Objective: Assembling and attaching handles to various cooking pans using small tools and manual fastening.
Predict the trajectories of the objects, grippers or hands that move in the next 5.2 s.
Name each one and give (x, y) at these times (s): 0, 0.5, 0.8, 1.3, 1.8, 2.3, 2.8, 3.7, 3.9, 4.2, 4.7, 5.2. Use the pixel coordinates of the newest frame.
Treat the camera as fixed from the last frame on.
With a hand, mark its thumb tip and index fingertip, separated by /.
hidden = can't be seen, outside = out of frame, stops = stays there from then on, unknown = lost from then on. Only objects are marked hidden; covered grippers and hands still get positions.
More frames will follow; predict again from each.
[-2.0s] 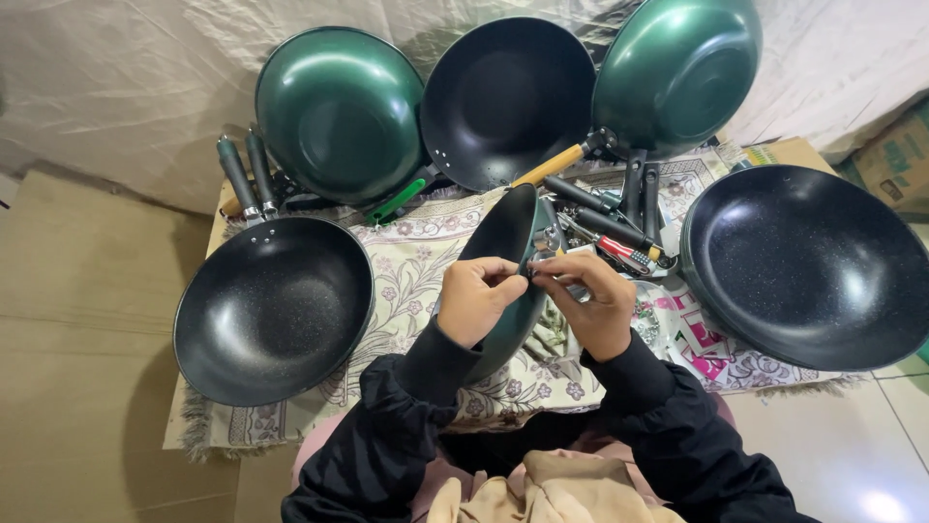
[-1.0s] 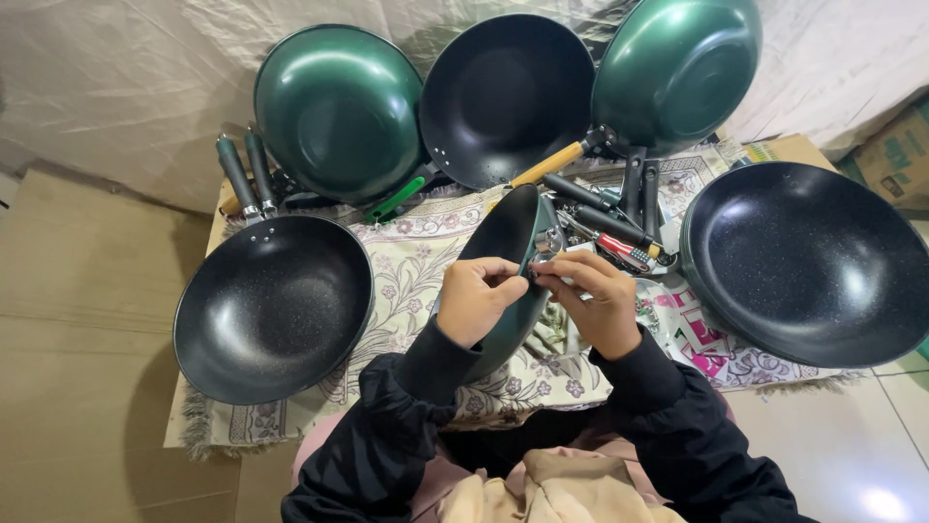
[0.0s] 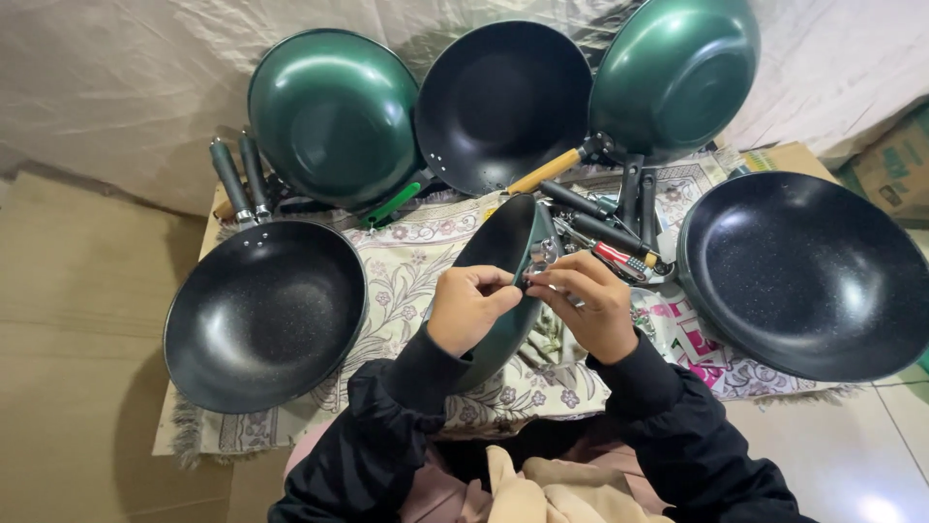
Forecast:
left hand: (516, 294)/(519, 289) (504, 292)/(511, 288) (511, 296)/(517, 291) (509, 295)/(512, 291) (511, 298)/(514, 293) (508, 295)/(510, 291) (509, 294)/(510, 289) (509, 298)/(512, 277) (509, 297)/(510, 269) stops
right hand: (531, 282)/(535, 277) (528, 280)/(526, 286) (524, 285)/(532, 281) (532, 282)/(526, 276) stops

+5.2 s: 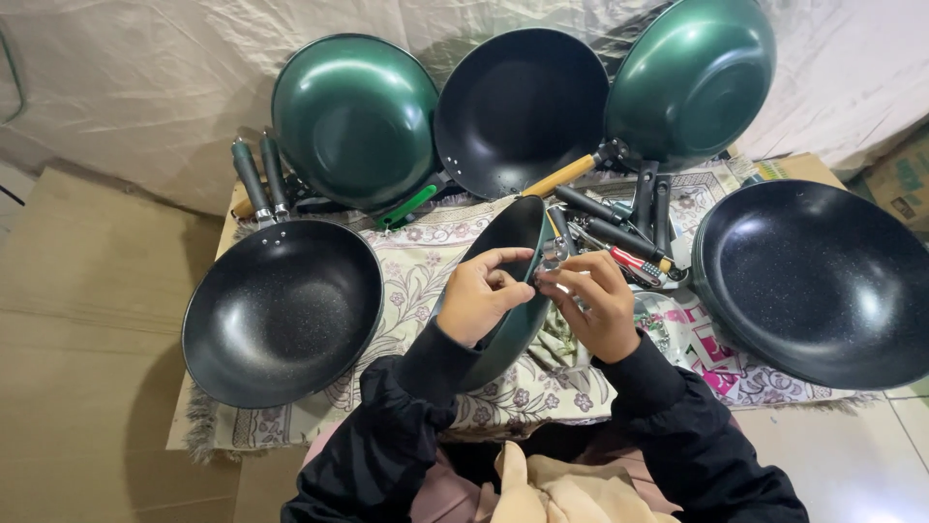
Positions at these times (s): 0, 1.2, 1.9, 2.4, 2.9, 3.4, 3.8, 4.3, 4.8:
left hand: (524, 293)/(527, 259) (529, 296)/(532, 258) (530, 295)/(533, 259) (526, 283)/(518, 246) (544, 290)/(541, 266) (549, 288)/(540, 269) (548, 272)/(537, 260) (572, 265)/(559, 254) (549, 267)/(540, 229)
right hand: (544, 278)/(542, 272) (547, 277)/(543, 273) (544, 278)/(546, 273) (535, 283)/(541, 263) (544, 279)/(546, 274) (550, 274)/(552, 268) (514, 363)/(541, 275) (519, 369)/(570, 268) (596, 280)/(584, 229)

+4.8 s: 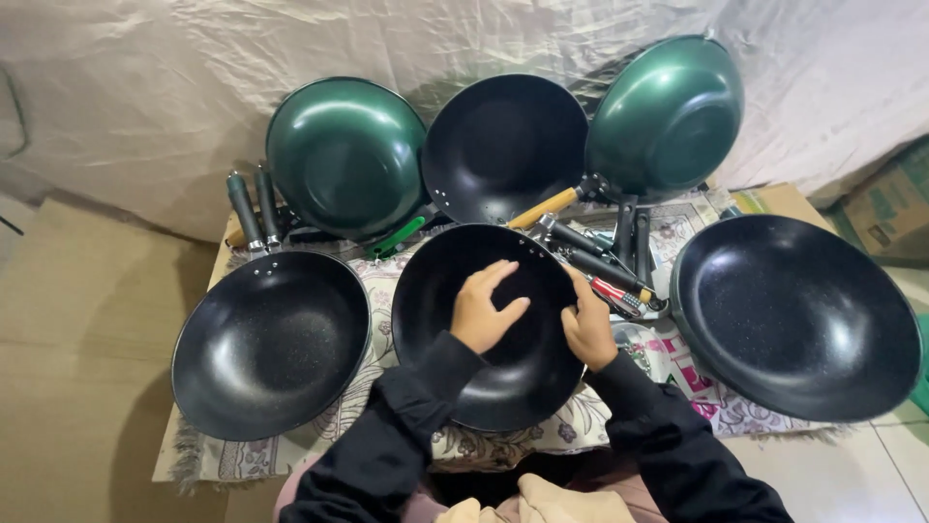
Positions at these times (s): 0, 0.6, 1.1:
green wok with black interior and metal handle bracket: (489, 327) (471, 351) (469, 351)
left hand: (526, 300)/(517, 264) (435, 317)/(422, 273) (440, 317)/(429, 283)
right hand: (572, 313)/(559, 264) (513, 286)/(506, 261) (507, 278)/(500, 253)

